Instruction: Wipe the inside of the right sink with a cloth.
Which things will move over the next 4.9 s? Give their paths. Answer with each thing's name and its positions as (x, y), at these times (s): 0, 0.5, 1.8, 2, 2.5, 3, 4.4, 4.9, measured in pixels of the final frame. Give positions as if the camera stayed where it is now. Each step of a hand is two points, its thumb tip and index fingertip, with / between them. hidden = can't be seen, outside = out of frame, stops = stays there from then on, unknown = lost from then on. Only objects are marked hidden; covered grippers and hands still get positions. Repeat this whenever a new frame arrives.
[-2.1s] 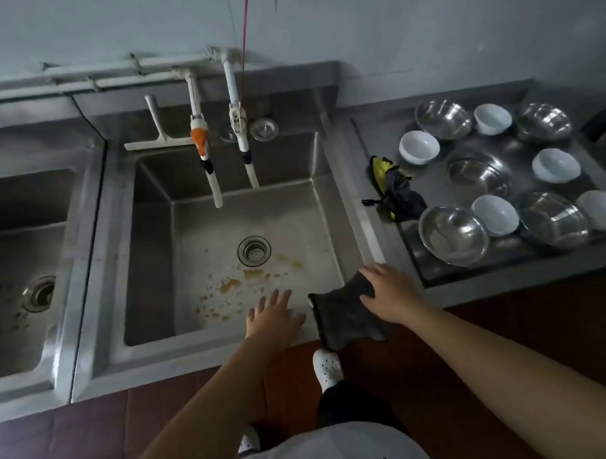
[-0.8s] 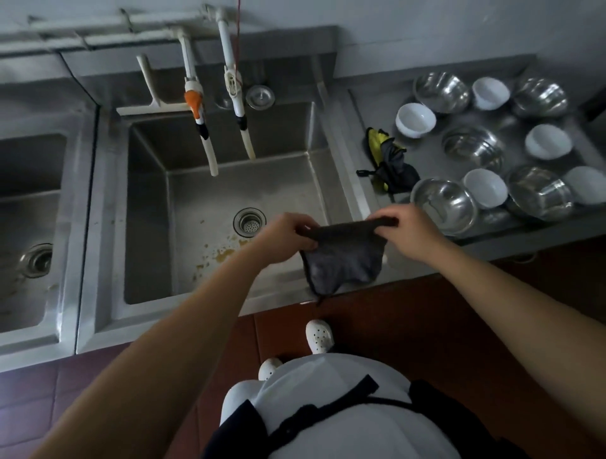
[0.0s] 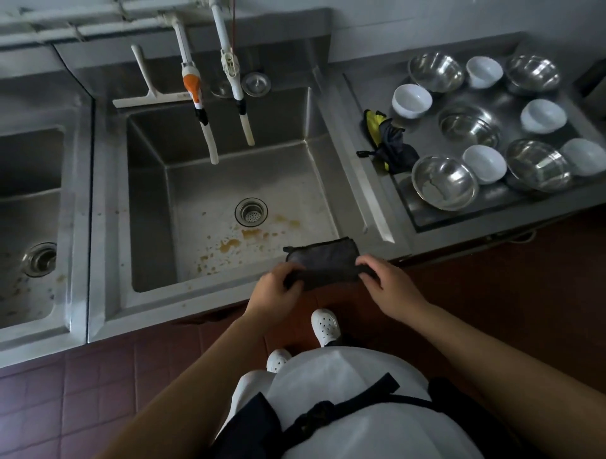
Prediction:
dark gray cleaning cloth: (324, 262) (320, 258) (306, 265) (238, 282) (130, 301) (113, 190) (76, 303) (71, 239)
left hand: (299, 281)/(305, 269) (291, 246)/(290, 236) (165, 369)/(123, 340) (138, 376)/(92, 353) (80, 348)/(33, 330) (80, 297)/(52, 291) (51, 359)/(10, 334) (29, 382)/outside
right hand: (361, 275)/(355, 266) (342, 239)/(339, 226) (293, 289)/(293, 251) (221, 312)/(218, 273) (125, 323)/(106, 295) (109, 202)/(109, 178) (56, 320)/(56, 297) (54, 250)/(55, 232)

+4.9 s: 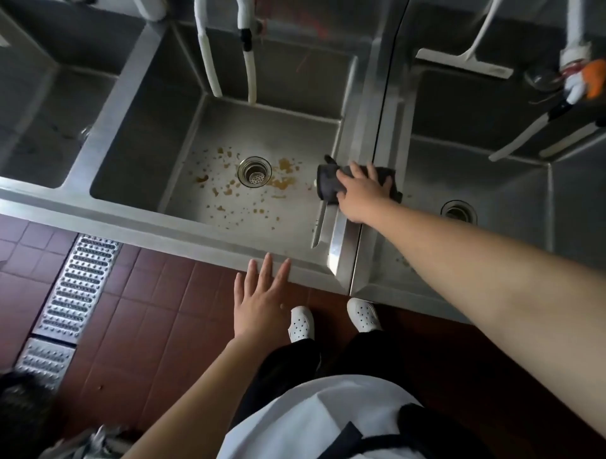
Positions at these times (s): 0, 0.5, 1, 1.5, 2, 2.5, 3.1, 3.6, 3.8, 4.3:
dark gray cleaning cloth: (354, 185) (301, 254) (335, 264) (482, 249) (444, 164) (405, 176) (399, 197) (395, 229) (405, 173) (397, 240)
left hand: (284, 302)/(284, 256) (227, 303)/(215, 254) (264, 272)/(254, 226) (407, 201)/(397, 166) (405, 153)/(397, 125) (398, 156)/(393, 127) stops
right hand: (340, 190)/(338, 170) (281, 264)/(276, 240) (331, 285)/(313, 262) (482, 242)/(477, 241) (444, 171)/(437, 169) (391, 187)/(394, 175) (387, 218)/(384, 203) (393, 242)/(384, 230) (397, 185)/(396, 172) (378, 258)/(382, 242)

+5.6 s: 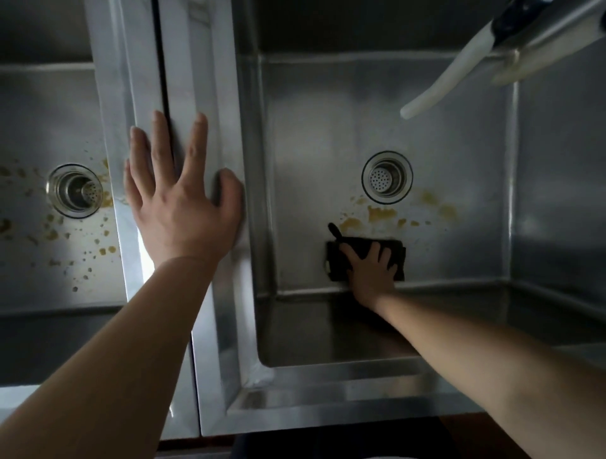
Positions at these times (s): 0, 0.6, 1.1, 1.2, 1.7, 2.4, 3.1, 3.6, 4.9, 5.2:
dark gray cleaning cloth: (365, 257) (321, 107) (323, 173) (310, 124) (330, 91) (346, 159) (346, 157) (350, 140) (476, 154) (463, 73)
left hand: (222, 170)/(194, 115) (222, 172)/(195, 119) (221, 172)/(194, 119) (222, 171)/(196, 118) (221, 173)/(194, 120) (347, 258)/(344, 214) (379, 172)/(349, 150) (383, 140)/(348, 130) (486, 174)/(488, 151) (488, 93)/(473, 65)
right hand: (358, 267)/(342, 240) (305, 134)/(298, 110) (315, 204)/(303, 183) (289, 147)/(284, 123) (312, 117)/(310, 92) (333, 183)/(333, 149) (581, 193)/outside outside outside outside

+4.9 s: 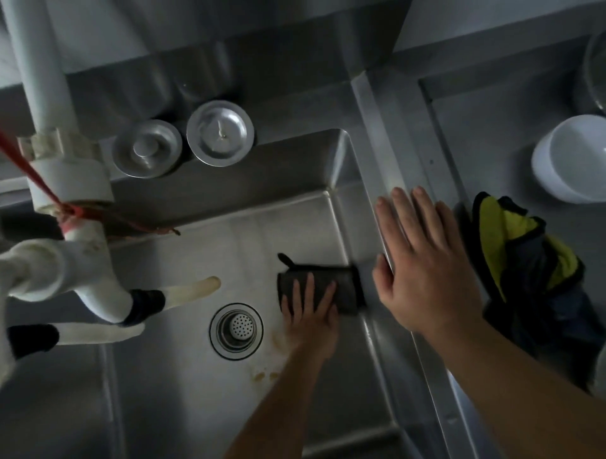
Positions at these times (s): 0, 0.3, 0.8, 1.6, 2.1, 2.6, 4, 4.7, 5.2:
dark gray cleaning cloth: (319, 289) (283, 220) (343, 341) (340, 394) (287, 346) (325, 361) (323, 410) outside (275, 442)
left hand: (333, 308)/(331, 282) (311, 232)/(293, 209) (359, 391)/(356, 351) (196, 414)/(156, 383) (219, 433)/(153, 391) (217, 434)/(154, 390) (220, 433)/(153, 392) (192, 417)/(181, 403) outside/(310, 436)
right hand: (386, 252)/(389, 199) (386, 250)/(389, 197) (386, 257)/(390, 204) (319, 402)/(358, 384) (261, 372)/(266, 338) (332, 388)/(317, 363) (327, 437)/(324, 423) outside outside

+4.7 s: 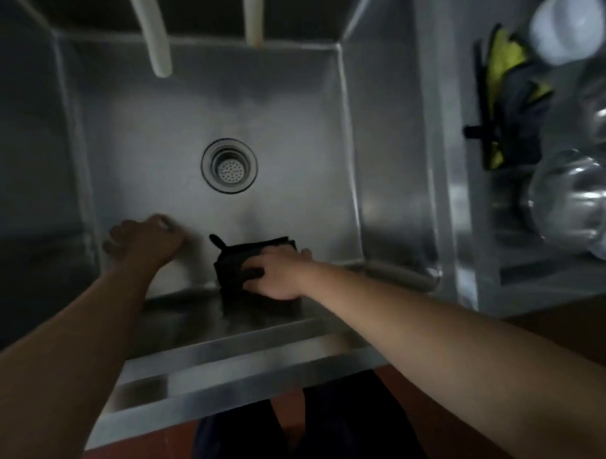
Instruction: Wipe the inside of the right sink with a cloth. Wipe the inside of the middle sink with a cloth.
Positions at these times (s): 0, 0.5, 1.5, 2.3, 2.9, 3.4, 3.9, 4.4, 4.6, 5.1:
dark gray cleaning cloth: (253, 266) (264, 260) (260, 228) (384, 212) (376, 203) (405, 295) (387, 299) (260, 306) (149, 325) (184, 320)
left hand: (184, 231)/(167, 225) (275, 278)/(294, 260) (280, 235)/(270, 216) (375, 213)/(382, 196) (357, 212)/(368, 176) (352, 287)/(422, 248) (102, 385)/(19, 361) (24, 383)/outside (25, 386)/outside (33, 383)/outside
right hand: (242, 283)/(239, 265) (428, 254)/(462, 216) (415, 254)/(456, 213) (409, 254)/(456, 212) (394, 266)/(449, 215) (418, 318)/(396, 240) (373, 313)/(364, 291) (251, 322)/(233, 304) (135, 345)/(128, 333) (194, 333)/(182, 327)

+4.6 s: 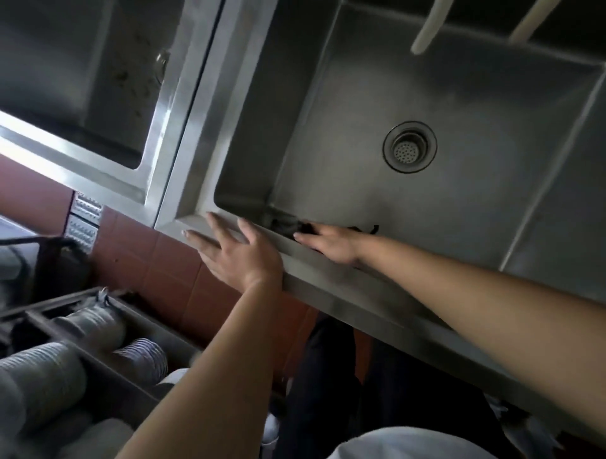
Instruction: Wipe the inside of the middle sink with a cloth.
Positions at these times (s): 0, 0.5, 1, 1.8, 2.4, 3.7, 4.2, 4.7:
dark gray cleaning cloth: (303, 229) (328, 239) (237, 211) (207, 85) outside (36, 66) (128, 11) outside
left hand: (238, 219)/(207, 214) (241, 220)/(208, 214) (204, 251)/(162, 215) (44, 145)/(11, 111) (26, 134)/(17, 108) outside outside outside
right hand: (292, 235)/(288, 227) (331, 251)/(322, 243) (231, 224)/(236, 220) (178, 6)/(212, 34) (163, 9)/outside (20, 33)/(46, 51) (110, 26)/(129, 19) outside

